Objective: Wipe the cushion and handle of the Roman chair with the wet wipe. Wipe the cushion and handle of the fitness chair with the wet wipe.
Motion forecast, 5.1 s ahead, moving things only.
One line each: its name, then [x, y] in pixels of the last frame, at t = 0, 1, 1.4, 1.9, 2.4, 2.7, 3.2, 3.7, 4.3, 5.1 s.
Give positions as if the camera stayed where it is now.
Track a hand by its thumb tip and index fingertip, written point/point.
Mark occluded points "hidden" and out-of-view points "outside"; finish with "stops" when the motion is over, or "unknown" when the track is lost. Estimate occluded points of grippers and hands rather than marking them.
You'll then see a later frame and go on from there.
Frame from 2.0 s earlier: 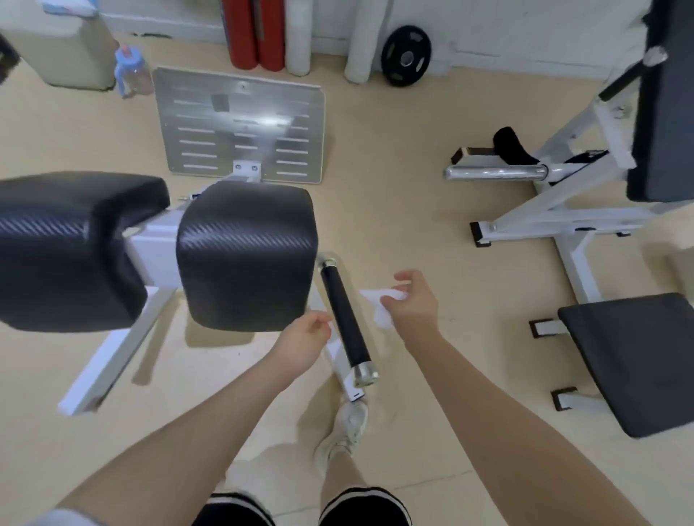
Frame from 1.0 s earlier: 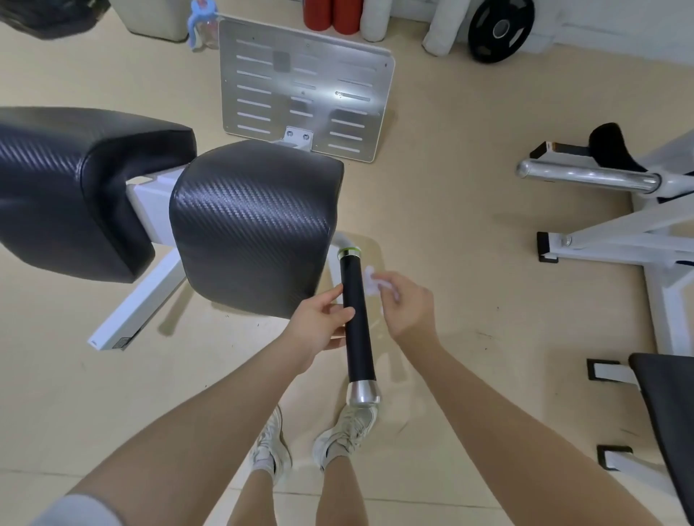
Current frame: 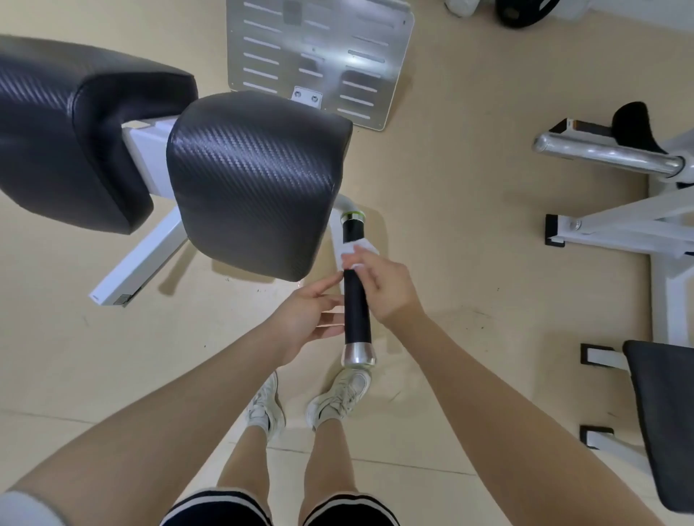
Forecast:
white wet wipe: [357, 251] [355, 311] [371, 248] [388, 355] [463, 455] outside outside outside outside outside
left hand: [336, 303]/[348, 276] [309, 303]/[326, 287] [365, 319]/[347, 274] [361, 320]/[347, 279] [504, 419]/[517, 404] outside outside outside outside outside
right hand: [363, 264]/[347, 260] [350, 330]/[341, 337] [367, 250]/[354, 249] [395, 353]/[382, 344] [524, 433]/[524, 442] outside outside outside outside outside

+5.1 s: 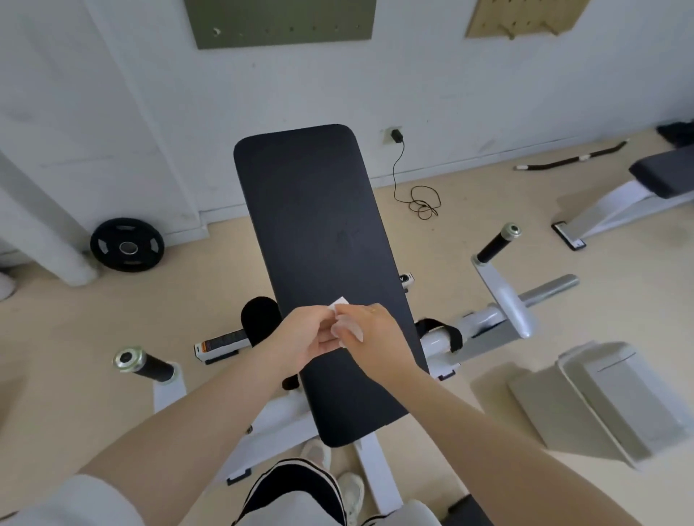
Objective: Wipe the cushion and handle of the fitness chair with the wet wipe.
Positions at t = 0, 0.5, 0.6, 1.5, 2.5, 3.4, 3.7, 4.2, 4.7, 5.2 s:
white wet wipe: [345, 319] [345, 231] [337, 214] [246, 148] [261, 148] [250, 162] [270, 197] [267, 144] [297, 197] [307, 185]
left hand: [336, 315]/[350, 315] [287, 237]/[289, 231] [275, 222]/[268, 214] [277, 223]/[242, 182] [275, 222]/[240, 186] [275, 224]/[240, 198] [275, 224]/[240, 198] [275, 224]/[240, 198] [307, 241]/[265, 205] [312, 246]/[263, 209]
right hand: [341, 318]/[336, 312] [339, 219]/[332, 220] [332, 203]/[324, 210] [256, 161]/[245, 156] [267, 168]/[258, 155] [254, 186]/[239, 169] [289, 221]/[271, 209] [266, 162]/[262, 150] [312, 217]/[290, 205] [321, 207]/[301, 193]

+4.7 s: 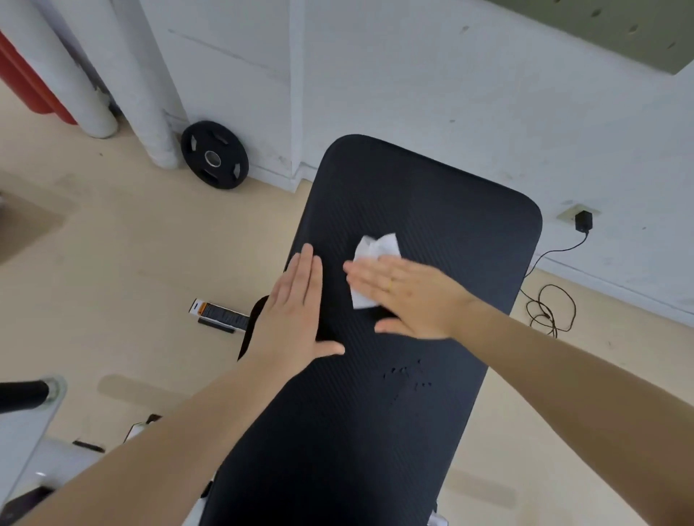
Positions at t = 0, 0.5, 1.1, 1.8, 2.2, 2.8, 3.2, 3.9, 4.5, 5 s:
white wet wipe: [373, 269] [403, 260] [446, 197] [471, 199] [456, 349] [486, 275] [434, 391] [389, 428] [394, 365] [399, 330]
left hand: [340, 346]/[315, 255] [342, 357]/[309, 258] [344, 345]/[311, 255] [386, 341]/[309, 294] [389, 341]/[308, 296] [384, 341]/[307, 295] [385, 340]/[306, 297] [316, 422]/[274, 350] stops
right hand: [373, 318]/[357, 271] [398, 310]/[386, 263] [417, 233]/[425, 187] [460, 225]/[465, 177] [450, 404]/[436, 352] [474, 323]/[466, 277] [447, 437]/[423, 386] [381, 476]/[369, 420] [371, 413]/[375, 359] [364, 372]/[381, 322]

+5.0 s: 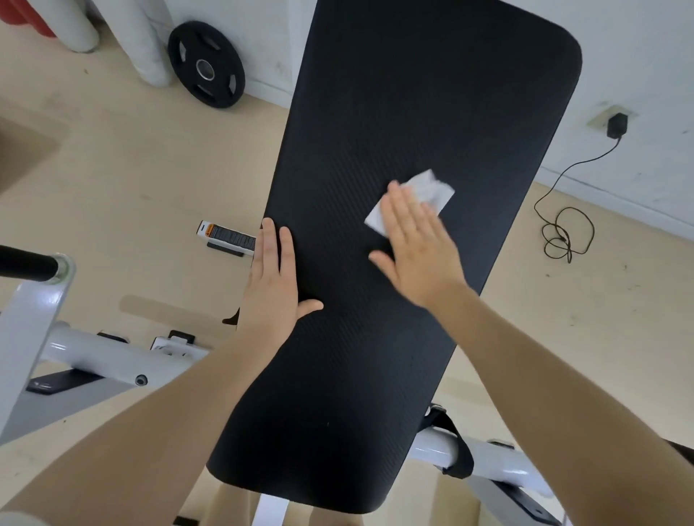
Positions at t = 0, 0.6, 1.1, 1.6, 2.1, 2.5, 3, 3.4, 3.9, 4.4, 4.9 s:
white wet wipe: [410, 203] [332, 279] [326, 160] [315, 143] [273, 286] [304, 221] [296, 301] [358, 216] [332, 330] [404, 198] [389, 299]
left hand: [325, 299]/[282, 225] [277, 313]/[279, 231] [264, 325]/[273, 240] [236, 254]/[242, 208] [231, 286]/[249, 252] [232, 309]/[249, 267] [240, 313]/[250, 266] [274, 319]/[261, 249] [294, 332]/[264, 252] [294, 332]/[286, 256] [304, 330]/[292, 257]
right hand: [373, 247]/[391, 197] [318, 322]/[317, 272] [298, 207]/[306, 151] [283, 194]/[295, 139] [251, 338]/[257, 287] [277, 273]/[281, 226] [282, 350]/[276, 304] [325, 261]/[340, 213] [318, 377]/[312, 329] [367, 241]/[381, 194] [368, 342]/[368, 299]

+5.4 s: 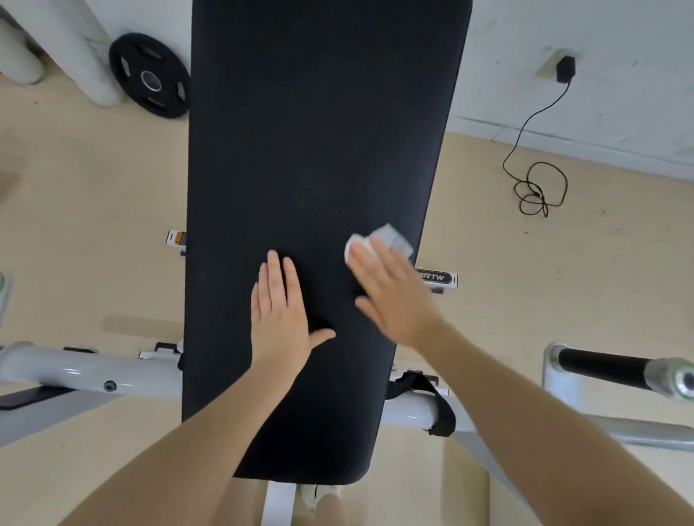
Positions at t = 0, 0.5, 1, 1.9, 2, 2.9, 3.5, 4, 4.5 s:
white wet wipe: [378, 247] [414, 200] [374, 363] [314, 379] [319, 360] [295, 286] [205, 372] [210, 282] [215, 408]
left hand: [332, 334]/[282, 258] [336, 326]/[286, 257] [335, 328]/[284, 258] [251, 382]/[214, 316] [246, 381]/[211, 316] [196, 366]/[204, 315] [169, 350]/[188, 318] [168, 342]/[189, 330] [173, 393]/[191, 354]
right hand: [358, 296]/[354, 251] [393, 245]/[392, 203] [365, 414]/[353, 367] [301, 428]/[296, 384] [304, 403]/[302, 360] [283, 332]/[279, 289] [192, 427]/[182, 379] [184, 326]/[195, 277] [215, 451]/[192, 414]

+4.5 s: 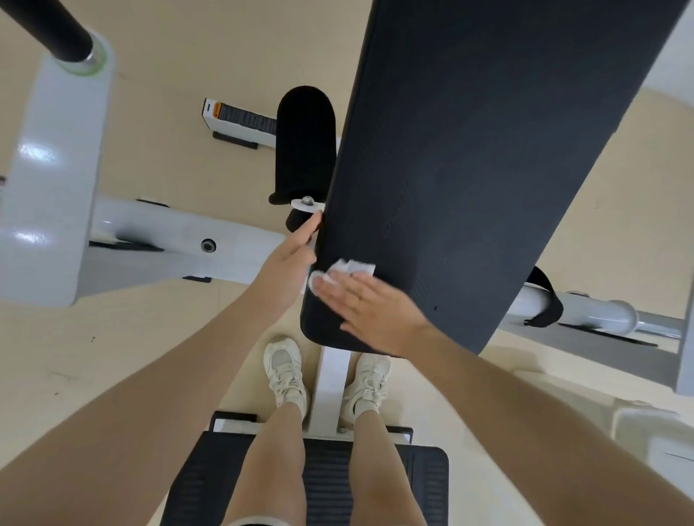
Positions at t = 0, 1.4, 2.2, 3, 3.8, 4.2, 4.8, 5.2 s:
white wet wipe: [342, 277] [411, 294] [443, 322] [468, 326] [431, 268] [414, 255] [329, 300] [437, 326]
left hand: [315, 247]/[328, 207] [348, 285]/[350, 210] [405, 302]/[417, 222] [390, 347]/[415, 276] [354, 318]/[346, 262] [323, 316]/[319, 263] [307, 298]/[319, 275] [346, 343]/[320, 290]
right hand: [340, 322]/[319, 279] [399, 341]/[393, 295] [436, 366]/[428, 325] [456, 367]/[456, 328] [397, 304]/[414, 261] [382, 294]/[395, 249] [312, 343]/[308, 302] [412, 359]/[418, 319]

